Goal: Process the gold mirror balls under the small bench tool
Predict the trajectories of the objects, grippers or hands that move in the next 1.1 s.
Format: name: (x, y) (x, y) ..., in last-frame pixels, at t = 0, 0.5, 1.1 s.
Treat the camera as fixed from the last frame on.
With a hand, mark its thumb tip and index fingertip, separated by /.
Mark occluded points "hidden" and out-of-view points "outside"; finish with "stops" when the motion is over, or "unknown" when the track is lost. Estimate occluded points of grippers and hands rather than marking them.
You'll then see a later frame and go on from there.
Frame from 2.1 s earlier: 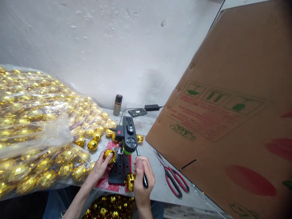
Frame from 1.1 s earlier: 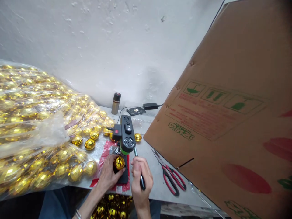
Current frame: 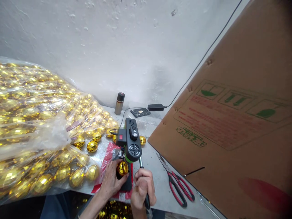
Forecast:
drill press lever with black grip: (146, 195) (146, 196) (140, 192)

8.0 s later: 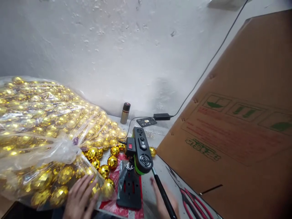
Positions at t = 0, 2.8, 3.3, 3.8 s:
bunch of gold mirror balls: hidden (155, 173) (118, 205) (100, 159)
left hand: (91, 190)/(95, 177) (163, 189)/(152, 166) unknown

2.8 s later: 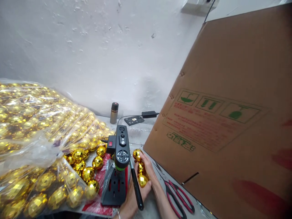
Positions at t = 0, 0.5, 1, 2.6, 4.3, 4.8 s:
bunch of gold mirror balls: (141, 168) (100, 204) (84, 160) hidden hidden hidden
gold mirror ball: hidden hidden hidden (97, 176) (111, 177) (112, 181)

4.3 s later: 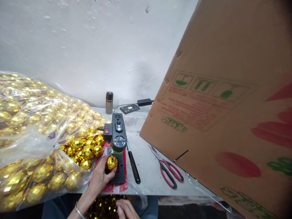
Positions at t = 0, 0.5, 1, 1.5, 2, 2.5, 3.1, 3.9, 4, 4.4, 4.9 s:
drill press lever with black grip: (134, 167) (134, 167) (134, 167) (131, 176) (134, 179) (134, 180) (133, 178) (137, 169) (136, 172) stops
gold mirror ball: (111, 162) (113, 165) (116, 165) (116, 165) (117, 165) (117, 165) (118, 165) (112, 183) (109, 196) hidden hidden
gold mirror ball: hidden hidden hidden hidden hidden hidden hidden hidden hidden (97, 149) (111, 166)
left hand: (113, 167)/(111, 156) (113, 171)/(112, 159) (116, 170)/(117, 158) (117, 171)/(118, 161) (117, 172)/(118, 161) (117, 172)/(118, 159) (118, 171)/(118, 159) (109, 178)/(109, 161) (96, 167)/(103, 154) (98, 154)/(97, 144) (112, 168)/(109, 159)

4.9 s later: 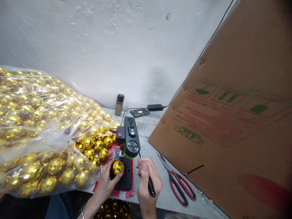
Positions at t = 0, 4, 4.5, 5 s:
drill press lever with black grip: (149, 181) (147, 184) (147, 184) (145, 195)
gold mirror ball: (104, 155) (118, 168) (122, 168) (123, 170)
left hand: (119, 171)/(115, 161) (121, 172)/(119, 160) (124, 173)/(124, 162) (124, 175)/(124, 163)

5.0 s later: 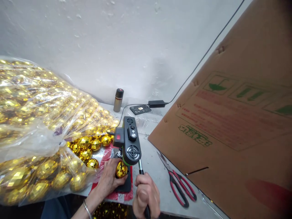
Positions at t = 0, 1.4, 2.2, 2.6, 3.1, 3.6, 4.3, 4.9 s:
drill press lever with black grip: (145, 201) (140, 188) (149, 189) (147, 191) (155, 185) (153, 190) (144, 195) (144, 193)
gold mirror ball: (93, 165) (93, 165) (93, 164) (100, 161) (109, 164) (116, 167) (121, 169) (121, 168)
left hand: (123, 175)/(123, 163) (124, 175)/(123, 162) (93, 164)/(94, 161) (104, 163)/(101, 151) (112, 161)/(109, 154) (117, 168)/(112, 159) (123, 173)/(120, 160) (123, 173)/(121, 160)
right hand: (145, 187)/(135, 194) (134, 188)/(127, 190) (143, 179)/(135, 193) (144, 181)/(135, 196) (149, 169)/(139, 188) (148, 175)/(139, 191) (143, 185)/(133, 195) (142, 186)/(132, 192)

